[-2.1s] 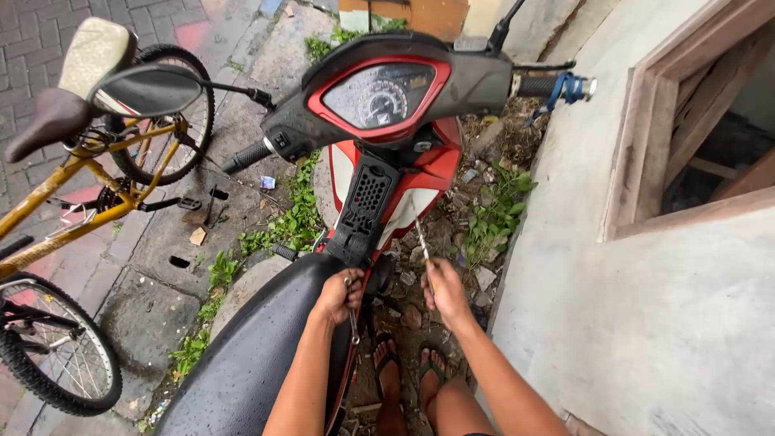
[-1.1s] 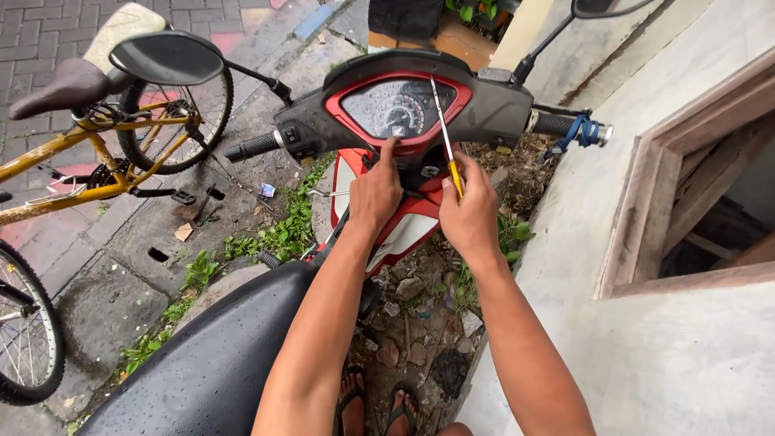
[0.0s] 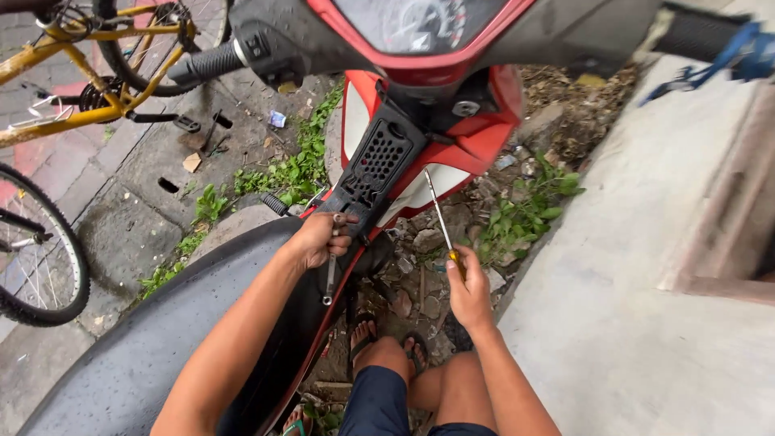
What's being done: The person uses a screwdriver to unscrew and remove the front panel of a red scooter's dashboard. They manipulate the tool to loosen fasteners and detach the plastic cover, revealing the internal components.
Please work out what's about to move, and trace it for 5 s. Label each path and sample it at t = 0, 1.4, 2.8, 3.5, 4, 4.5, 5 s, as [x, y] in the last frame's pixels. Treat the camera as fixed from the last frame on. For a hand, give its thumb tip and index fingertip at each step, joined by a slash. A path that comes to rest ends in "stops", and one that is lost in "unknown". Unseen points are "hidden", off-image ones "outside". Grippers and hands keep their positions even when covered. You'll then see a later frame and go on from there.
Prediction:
yellow-handled screwdriver: [444, 228] [419, 234] [416, 235] [416, 236] [415, 234] [415, 241] [459, 221]
metal ring wrench: [332, 263] [374, 254] [354, 274] [359, 273] [360, 274] [362, 274] [387, 254]
left hand: [342, 219]/[355, 220] [376, 246]/[382, 239] [374, 305]/[383, 294] [383, 302]/[387, 295] [383, 305]/[386, 299] [390, 308]/[391, 297] [430, 269]/[432, 270]
right hand: [453, 264]/[453, 251] [433, 248]/[429, 238] [426, 253]/[423, 246] [422, 255]/[429, 237] [427, 249]/[419, 238] [426, 259]/[422, 246] [470, 267]/[469, 241]

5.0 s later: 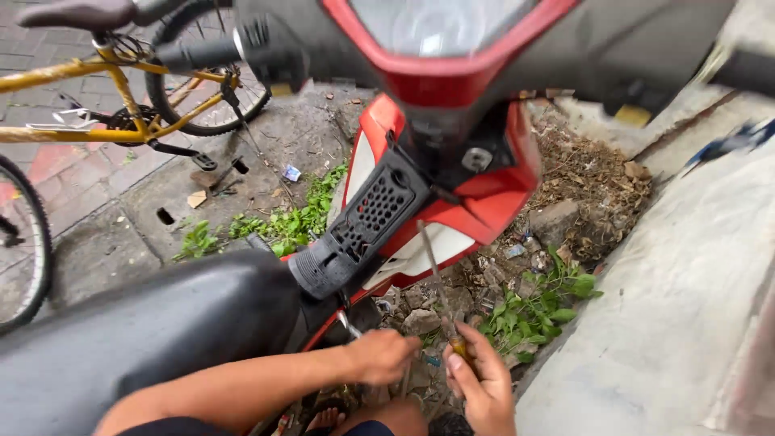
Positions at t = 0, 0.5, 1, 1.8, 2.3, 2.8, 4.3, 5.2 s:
yellow-handled screwdriver: [443, 297] [572, 239] outside outside outside outside outside outside
metal ring wrench: [355, 332] [332, 232] outside [277, 7] [267, 3] [265, 3] outside outside
left hand: [404, 358]/[408, 359] [393, 173]/[417, 182] outside outside outside outside outside outside
right hand: [453, 359]/[454, 324] [587, 322]/[579, 275] [547, 102]/[564, 56] [456, 54]/outside [438, 42]/outside [446, 88]/[481, 22] [446, 73]/outside [446, 71]/[478, 3]

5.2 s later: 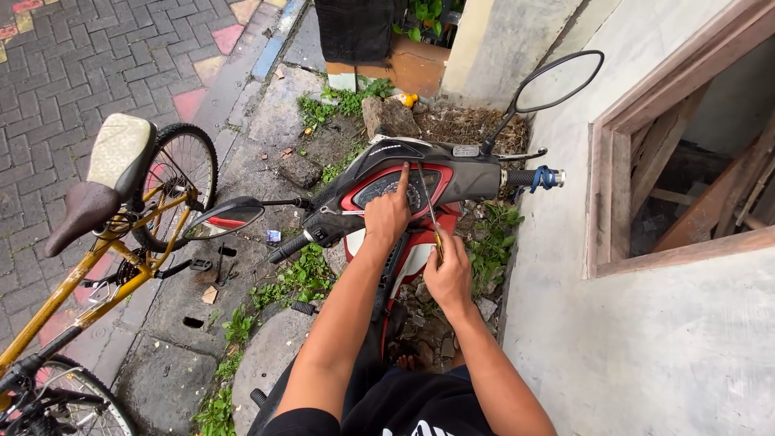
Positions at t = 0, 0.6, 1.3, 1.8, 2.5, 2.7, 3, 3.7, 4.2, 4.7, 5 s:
yellow-handled screwdriver: [431, 213] [428, 212] [431, 213] [424, 215] [431, 216] [428, 215] [433, 219] stops
metal ring wrench: [357, 213] [358, 214] [360, 212] [358, 212] [362, 212] [360, 217] [375, 216] [408, 212] [407, 218] [408, 212] [411, 211]
left hand: [400, 202]/[409, 165] [401, 202]/[409, 163] [401, 198]/[410, 163] [401, 196]/[409, 161] [405, 199]/[411, 161] [403, 197]/[411, 162] [407, 179]/[410, 176] [424, 162]/[418, 175] [422, 162]/[428, 174] stops
right hand: [436, 248]/[435, 227] [435, 219]/[428, 231] [441, 237]/[425, 230] [425, 235]/[416, 238] [435, 234]/[424, 235] [436, 239]/[424, 240] [439, 244]/[432, 245] [444, 256]/[425, 257] [449, 255]/[433, 256] [433, 257]/[435, 256] [444, 255]/[427, 257]

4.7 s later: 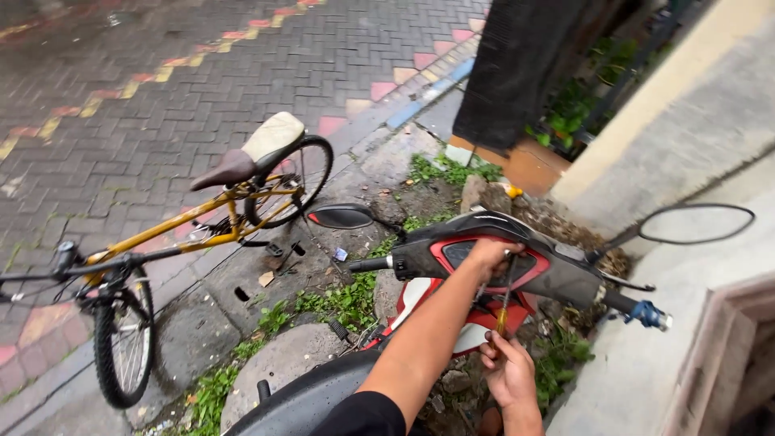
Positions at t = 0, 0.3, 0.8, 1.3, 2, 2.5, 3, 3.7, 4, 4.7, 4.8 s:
right hand: [495, 333]/[497, 333] [506, 337]/[488, 331] [494, 334]/[486, 331] [498, 342]/[489, 330] [504, 345]/[491, 333] [501, 341]/[491, 333] [504, 346]/[496, 329] [497, 343]/[494, 327] [496, 339]/[492, 325] [499, 333]/[482, 326] [500, 335]/[485, 326]

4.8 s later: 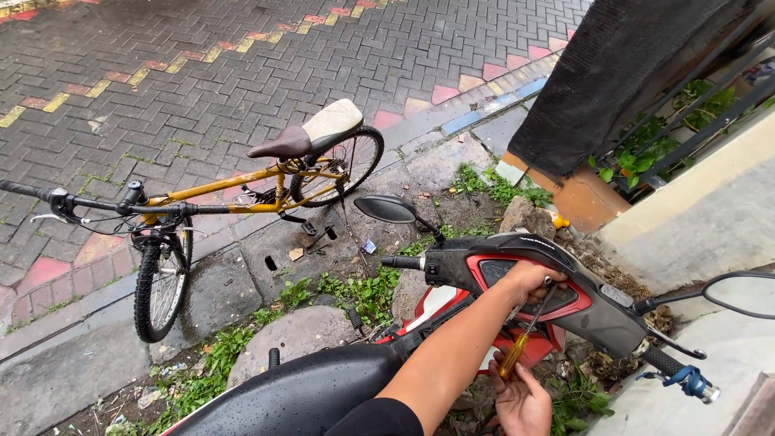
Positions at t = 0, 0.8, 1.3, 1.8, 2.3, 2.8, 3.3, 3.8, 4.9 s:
right hand: [521, 363]/[506, 351] [521, 369]/[512, 360] [516, 374]/[510, 362] [513, 368]/[501, 356] [495, 369]/[496, 365] [498, 372]/[496, 357] [505, 373]/[504, 364] stops

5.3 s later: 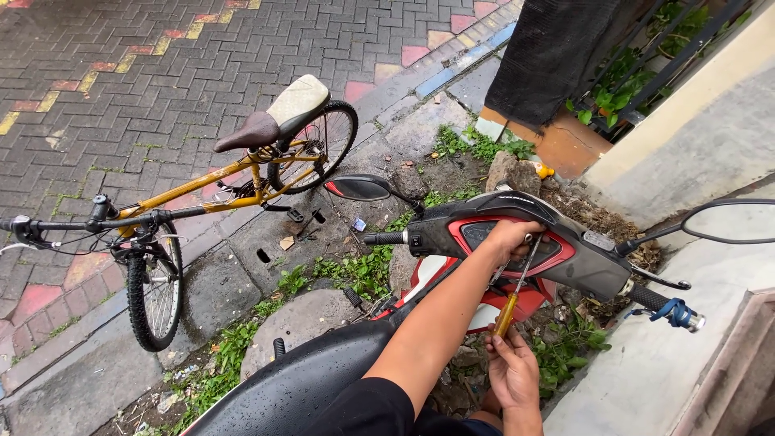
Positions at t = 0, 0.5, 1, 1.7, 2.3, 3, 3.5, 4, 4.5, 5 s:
left hand: [544, 225]/[547, 240] [546, 227]/[547, 241] [545, 225]/[547, 240] [540, 224]/[547, 240] [544, 226]/[547, 240] [540, 225]/[545, 240] [545, 226]/[546, 240] [536, 227]/[540, 240] [542, 228]/[527, 234] [542, 227]/[529, 234]
right hand: [496, 339]/[500, 319] [495, 336]/[493, 323] [494, 334]/[495, 323] [493, 334]/[492, 317] [514, 334]/[505, 318] [500, 334]/[491, 318] [494, 333]/[491, 319] [489, 334]/[488, 319] [491, 330]/[486, 317] [499, 325]/[493, 313]

